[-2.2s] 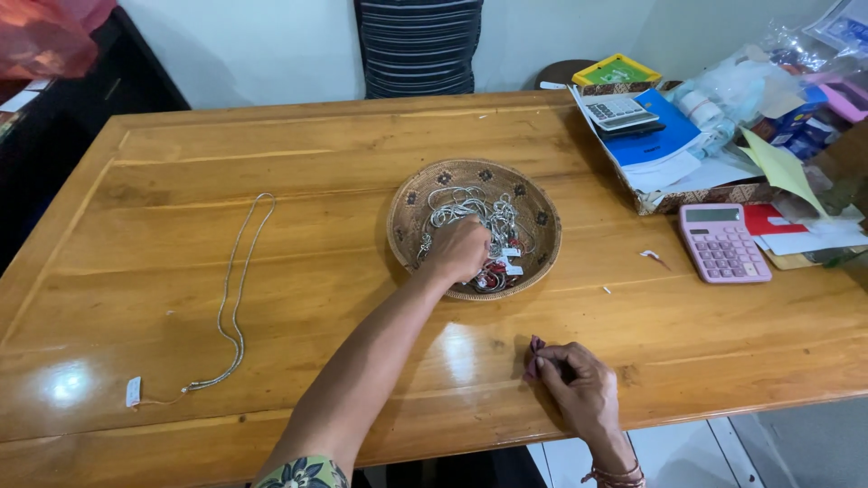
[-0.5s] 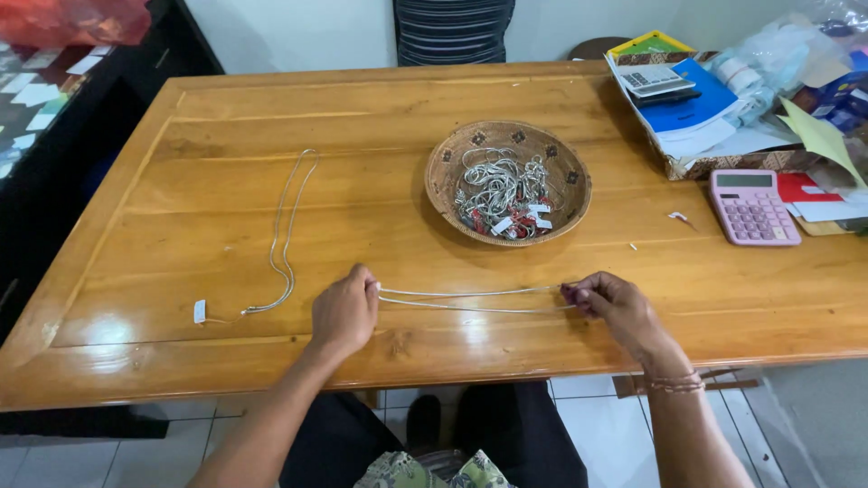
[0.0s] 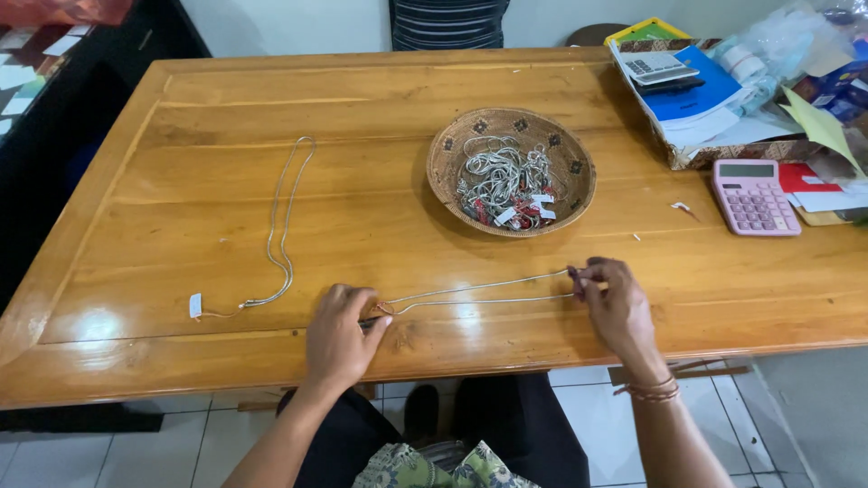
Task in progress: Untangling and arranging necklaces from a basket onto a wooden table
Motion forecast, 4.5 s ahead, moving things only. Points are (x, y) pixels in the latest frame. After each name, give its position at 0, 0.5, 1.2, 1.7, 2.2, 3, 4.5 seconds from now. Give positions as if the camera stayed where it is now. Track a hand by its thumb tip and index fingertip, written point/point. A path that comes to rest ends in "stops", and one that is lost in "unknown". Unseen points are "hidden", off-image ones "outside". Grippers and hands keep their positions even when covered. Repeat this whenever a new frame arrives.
silver chain necklace with dark tag: (475, 293) (475, 294) (480, 291) (505, 286) (524, 288) (506, 288) (467, 301)
small maroon polishing cloth: (578, 282) (559, 286) (488, 280) (431, 300) (462, 296) (426, 302) (480, 297)
left hand: (387, 320)/(375, 296) (365, 325)/(375, 301) (397, 318)/(397, 313) (415, 315)/(412, 318) (414, 314)/(412, 321) (420, 313)/(414, 317) (417, 319)/(408, 322)
right hand: (588, 283)/(585, 277) (567, 285)/(564, 282) (497, 283)/(495, 280) (434, 310)/(431, 306) (463, 301)/(463, 297) (425, 311)/(420, 306) (481, 301)/(480, 295)

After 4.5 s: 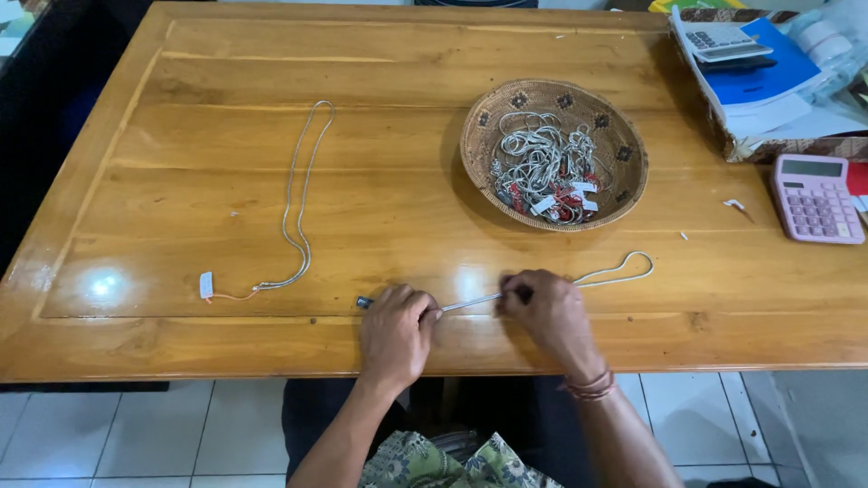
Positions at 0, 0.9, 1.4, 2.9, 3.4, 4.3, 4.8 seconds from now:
silver chain necklace with dark tag: (494, 297) (519, 298) (527, 296) (524, 292) (529, 292) (497, 302) (506, 302)
small maroon polishing cloth: (507, 291) (542, 291) (582, 284) (595, 276) (570, 285) (508, 294) (522, 288)
right hand: (508, 296)/(507, 290) (542, 300)/(540, 292) (585, 293)/(580, 281) (599, 283)/(593, 274) (572, 291)/(565, 285) (513, 301)/(501, 305) (526, 297)/(516, 302)

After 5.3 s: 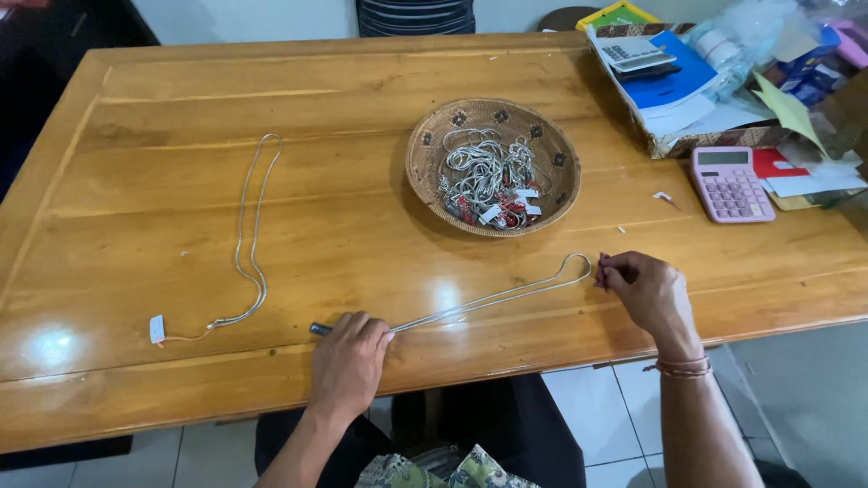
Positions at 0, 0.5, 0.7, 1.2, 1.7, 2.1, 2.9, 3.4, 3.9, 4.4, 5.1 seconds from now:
small maroon polishing cloth: (604, 271) (589, 275) (608, 291) (591, 253) (503, 300) (409, 305) (427, 299) (415, 321) (413, 311) (395, 322) (410, 317)
left hand: (390, 336)/(385, 338) (390, 328)/(383, 333) (391, 332)/(382, 335) (397, 318)/(390, 326) (370, 321)/(372, 318) (393, 345)/(387, 322) (395, 347)/(388, 322) (386, 344)/(383, 327) (375, 356)/(379, 327) (383, 352)/(383, 327) (404, 355)/(397, 326)
right hand: (610, 272)/(600, 267) (594, 272)/(593, 271) (610, 292)/(606, 290) (592, 247)/(592, 239) (502, 306)/(497, 294) (409, 308)/(407, 312) (433, 304)/(427, 301) (419, 325)/(417, 322) (421, 317)/(413, 318) (400, 325)/(399, 322) (415, 325)/(412, 321)

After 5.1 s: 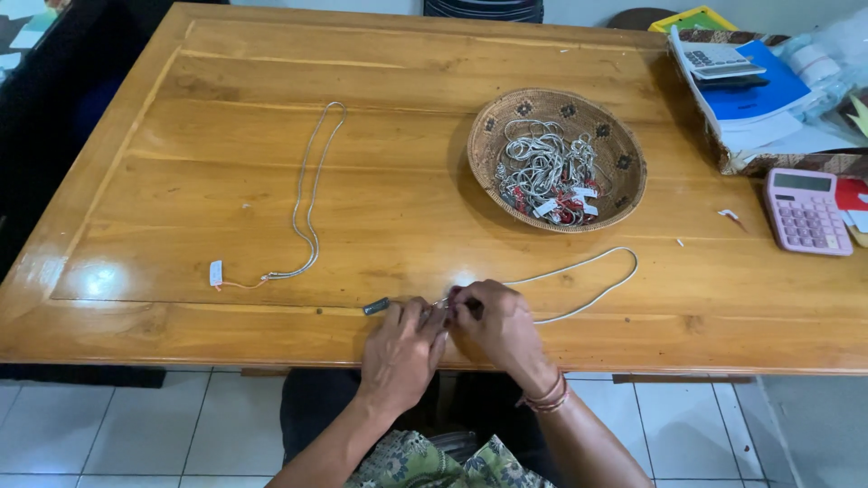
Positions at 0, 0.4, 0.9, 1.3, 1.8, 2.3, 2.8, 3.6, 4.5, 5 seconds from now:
silver chain necklace with dark tag: (545, 296) (543, 294) (542, 294) (542, 292) (555, 289) (534, 291) (538, 289) (542, 285) (569, 281) (529, 291)
small maroon polishing cloth: (456, 300) (455, 297) (444, 301) (450, 301) (475, 309) (544, 300) (591, 295) (440, 294) (488, 274) (544, 259)
right hand: (461, 308)/(457, 304) (459, 307)/(456, 307) (448, 305)/(446, 309) (449, 303)/(450, 308) (475, 313)/(476, 312) (549, 307)/(545, 305) (599, 300)/(594, 292) (446, 292)/(456, 307) (492, 281)/(492, 287) (552, 279)/(547, 266)

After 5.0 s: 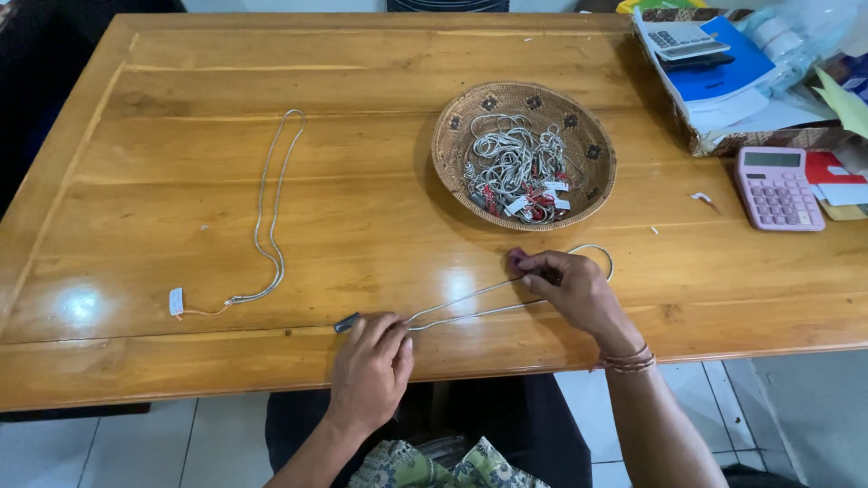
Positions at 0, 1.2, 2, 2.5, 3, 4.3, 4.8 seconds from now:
silver chain necklace with dark tag: (502, 296) (515, 304) (531, 302) (479, 301) (543, 301) (484, 301) (475, 302)
small maroon polishing cloth: (517, 260) (424, 302) (441, 290) (492, 281) (457, 287) (528, 276) (481, 287)
left hand: (409, 338)/(409, 328) (406, 325)/(399, 327) (404, 322)/(395, 326) (404, 321)/(397, 313) (444, 301)/(440, 303) (429, 304)/(424, 302) (457, 301)/(454, 299)
right hand: (526, 280)/(521, 267) (427, 312)/(420, 308) (443, 298)/(441, 292) (493, 286)/(492, 282) (464, 295)/(460, 290) (534, 282)/(531, 273) (485, 298)/(484, 289)

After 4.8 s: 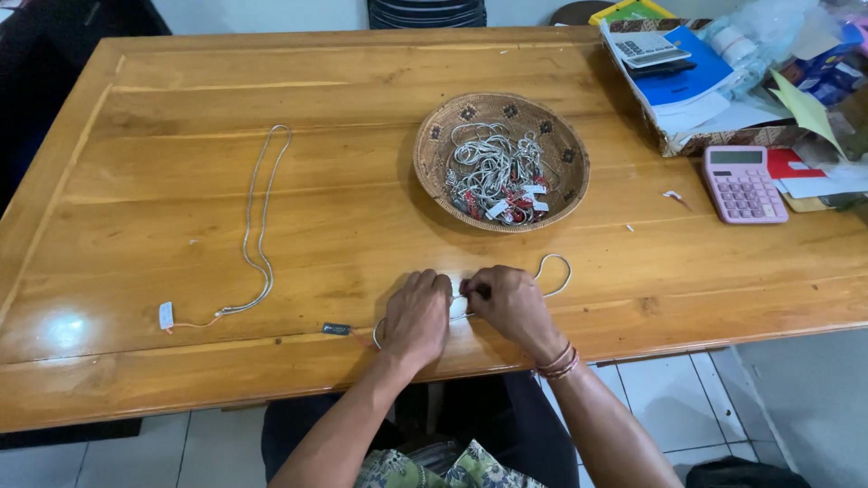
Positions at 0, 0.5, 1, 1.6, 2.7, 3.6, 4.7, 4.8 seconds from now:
silver chain necklace with dark tag: (461, 304) (454, 308) (460, 308) (459, 309) (476, 304) (470, 304) (482, 300) (484, 299)
small maroon polishing cloth: (467, 289) (463, 292) (481, 287) (483, 287) (500, 285) (489, 284) (538, 279) (527, 275)
left hand: (444, 303)/(441, 301) (433, 305)/(432, 307) (433, 307)/(431, 309) (437, 303)/(430, 307) (462, 300)/(457, 299) (456, 297)/(448, 297) (467, 288)/(460, 291) (466, 287)/(460, 291)
right hand: (471, 299)/(469, 291) (465, 302)/(464, 293) (481, 297)/(480, 286) (482, 297)/(482, 287) (501, 295)/(502, 288) (491, 296)/(491, 288) (543, 290)/(541, 282) (529, 284)/(529, 275)

